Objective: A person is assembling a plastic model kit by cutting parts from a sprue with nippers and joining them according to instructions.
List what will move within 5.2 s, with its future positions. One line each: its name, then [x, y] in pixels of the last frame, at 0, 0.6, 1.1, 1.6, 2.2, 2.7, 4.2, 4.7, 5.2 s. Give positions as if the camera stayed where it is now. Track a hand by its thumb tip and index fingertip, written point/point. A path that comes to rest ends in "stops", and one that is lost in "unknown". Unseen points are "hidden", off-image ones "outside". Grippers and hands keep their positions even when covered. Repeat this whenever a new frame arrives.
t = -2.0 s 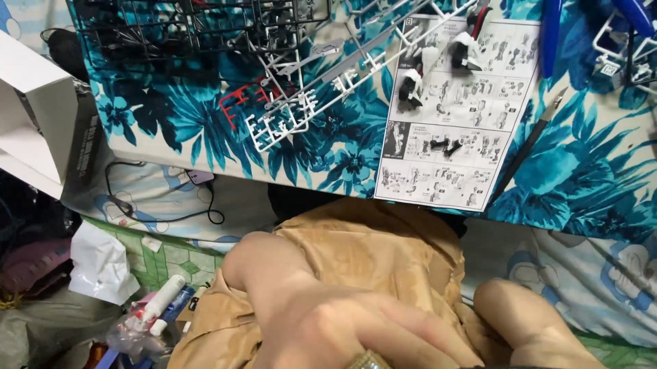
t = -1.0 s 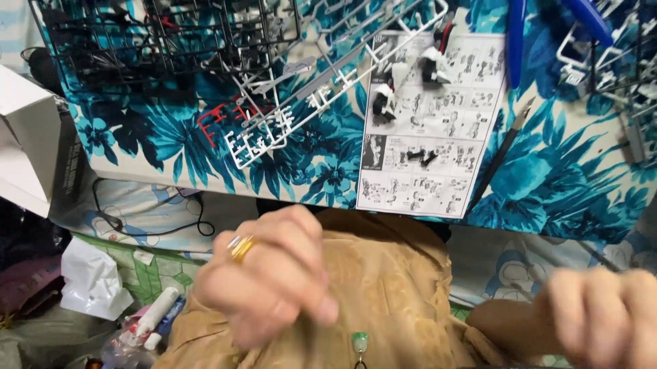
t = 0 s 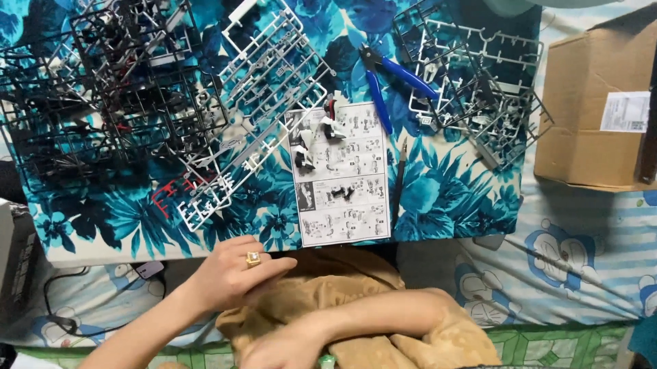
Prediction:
small grey sprue: [501, 121] [497, 117] [526, 126] [554, 136] [383, 221] [324, 232] [237, 217] [247, 228] [259, 240]
left hand: [280, 270]/[292, 259] [317, 262]/[325, 254] [287, 229]/[292, 222] [284, 226]/[289, 219] [331, 253]/[328, 181] [288, 263]/[253, 191] [241, 226]/[241, 214] [252, 232]/[248, 223] [263, 241]/[261, 229]
right hand: outside [484, 141]/[534, 80] unknown

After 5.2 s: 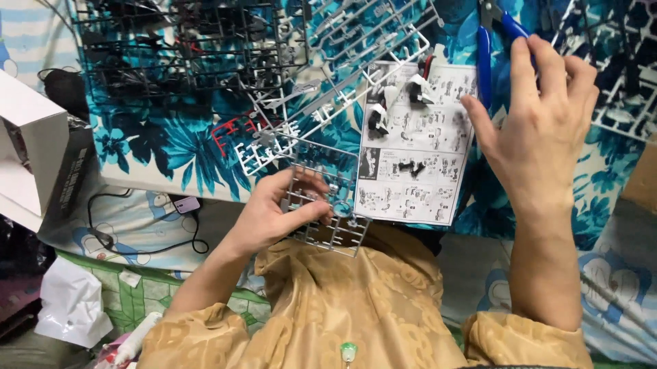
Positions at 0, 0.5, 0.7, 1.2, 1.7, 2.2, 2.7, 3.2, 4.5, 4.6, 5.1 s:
small grey sprue: [322, 200] [329, 206] [324, 199] [315, 148] [297, 129] [305, 171] [341, 199] [377, 215] [381, 232] stops
blue-handled nippers: [500, 36] [496, 42] [542, 77] [501, 153] [477, 169] [533, 203] [497, 226] [459, 213] [432, 238] stops
long white sprue: [328, 111] [328, 111] [328, 111] [328, 111] [292, 63] [296, 71] stops
large light grey sprue: [368, 31] [368, 31] [368, 31] [368, 31] outside [309, 3] stops
left hand: [326, 202]/[324, 189] [331, 203]/[333, 193] [329, 194]/[329, 187] [330, 149]/[319, 90] [305, 123]/[301, 85] [312, 173]/[320, 160] [347, 203]/[351, 199] [375, 223]/[381, 207] [385, 244]/[393, 229] [385, 243]/[393, 228] [385, 239]/[388, 233]
right hand: [464, 95]/[526, 40] [475, 78]/[541, 16] [508, 101]/[567, 32] [490, 157]/[493, 131] [462, 171]/[464, 146] [510, 230]/[530, 157] [480, 230]/[479, 211] [444, 215]/[435, 193] [415, 241]/[413, 201] [415, 238]/[413, 201] [424, 226]/[413, 200]

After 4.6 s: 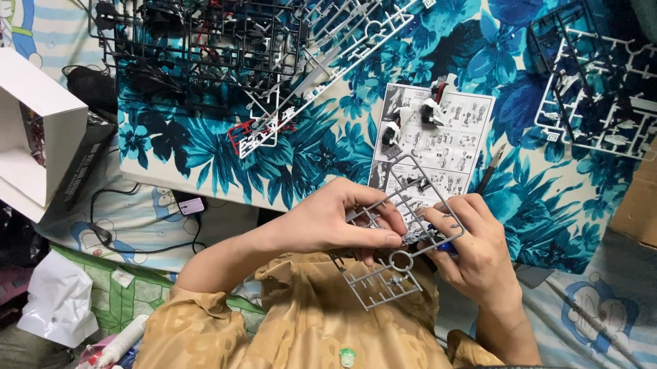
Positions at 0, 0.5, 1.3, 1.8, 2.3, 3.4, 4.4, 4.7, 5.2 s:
right hand: [423, 245]/[422, 211] [431, 235]/[422, 209] [426, 237]/[419, 208] [425, 239]/[422, 208] [426, 236]/[421, 205] [425, 247]/[424, 217] [416, 242]/[417, 214] stops

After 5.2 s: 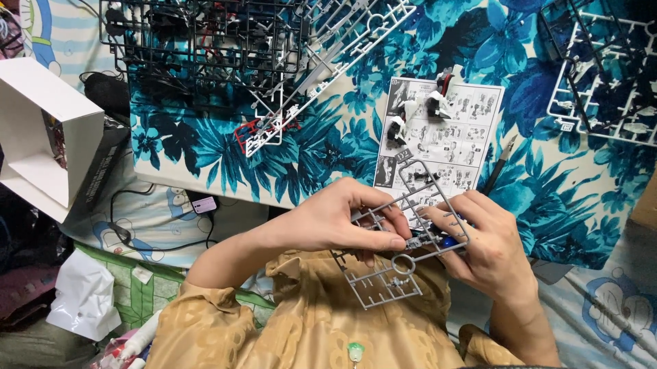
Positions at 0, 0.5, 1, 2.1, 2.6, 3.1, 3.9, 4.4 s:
small grey sprue: [397, 236] [398, 234] [415, 187] [464, 238] stops
blue-handled nippers: [445, 240] [446, 239] [481, 235] [493, 212] [474, 223] [464, 232] stops
left hand: [404, 247]/[410, 235] [402, 244]/[408, 233] [405, 203]/[415, 170] [409, 233]/[421, 218] stops
right hand: [425, 238]/[424, 212] [429, 237]/[428, 214] [441, 248]/[433, 222] [499, 230]/[480, 182] [427, 245]/[439, 201] [427, 248]/[437, 203] [426, 254]/[437, 200] [430, 250]/[439, 202]

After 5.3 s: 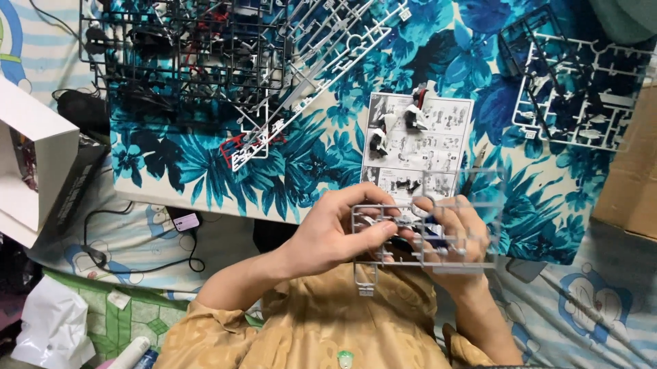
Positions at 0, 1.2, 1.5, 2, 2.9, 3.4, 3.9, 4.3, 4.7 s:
small grey sprue: [427, 228] [315, 127] [295, 135] stops
blue-handled nippers: [431, 232] [495, 184] [499, 177] [499, 177] [499, 177] [499, 177] [499, 177] [499, 177] hidden
black hobby knife: [475, 166] [475, 166] [475, 166] [443, 173] hidden hidden hidden hidden hidden
left hand: [393, 229]/[400, 210] [295, 147]/[279, 129] [291, 142]/[258, 123] [329, 204]/[326, 194] [553, 344]/[595, 271] unknown
right hand: [408, 237]/[419, 203] [480, 170]/[504, 159] [485, 170]/[514, 159] [465, 179]/[480, 176] unknown

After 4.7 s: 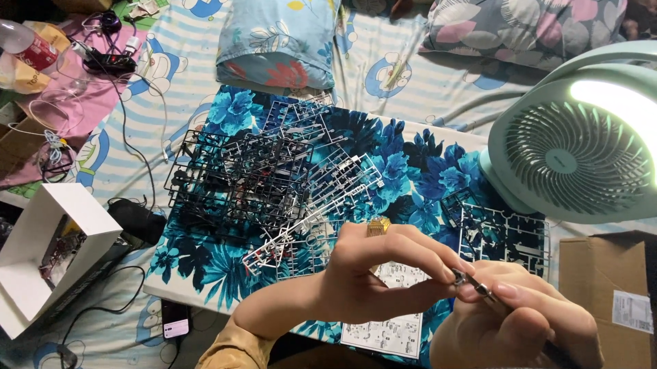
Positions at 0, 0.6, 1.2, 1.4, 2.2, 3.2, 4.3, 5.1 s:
black hobby knife: [501, 305] [493, 315] [490, 315] [489, 315] [483, 315] [478, 319] stops
tiny grey model part: [459, 278] [461, 287] [458, 289] [457, 289] [454, 290] [453, 294] stops
left hand: [453, 298]/[446, 278] [454, 303]/[449, 288] [453, 305]/[450, 290] [451, 304]/[451, 290] [448, 305]/[449, 292] [444, 315]/[447, 298] stops
right hand: [535, 323]/[505, 297] [530, 327]/[507, 307] [531, 344]/[518, 321] [529, 342]/[515, 312] [525, 343]/[505, 312] [521, 353]/[506, 317] [519, 350]/[500, 316] [513, 348]/[496, 313]

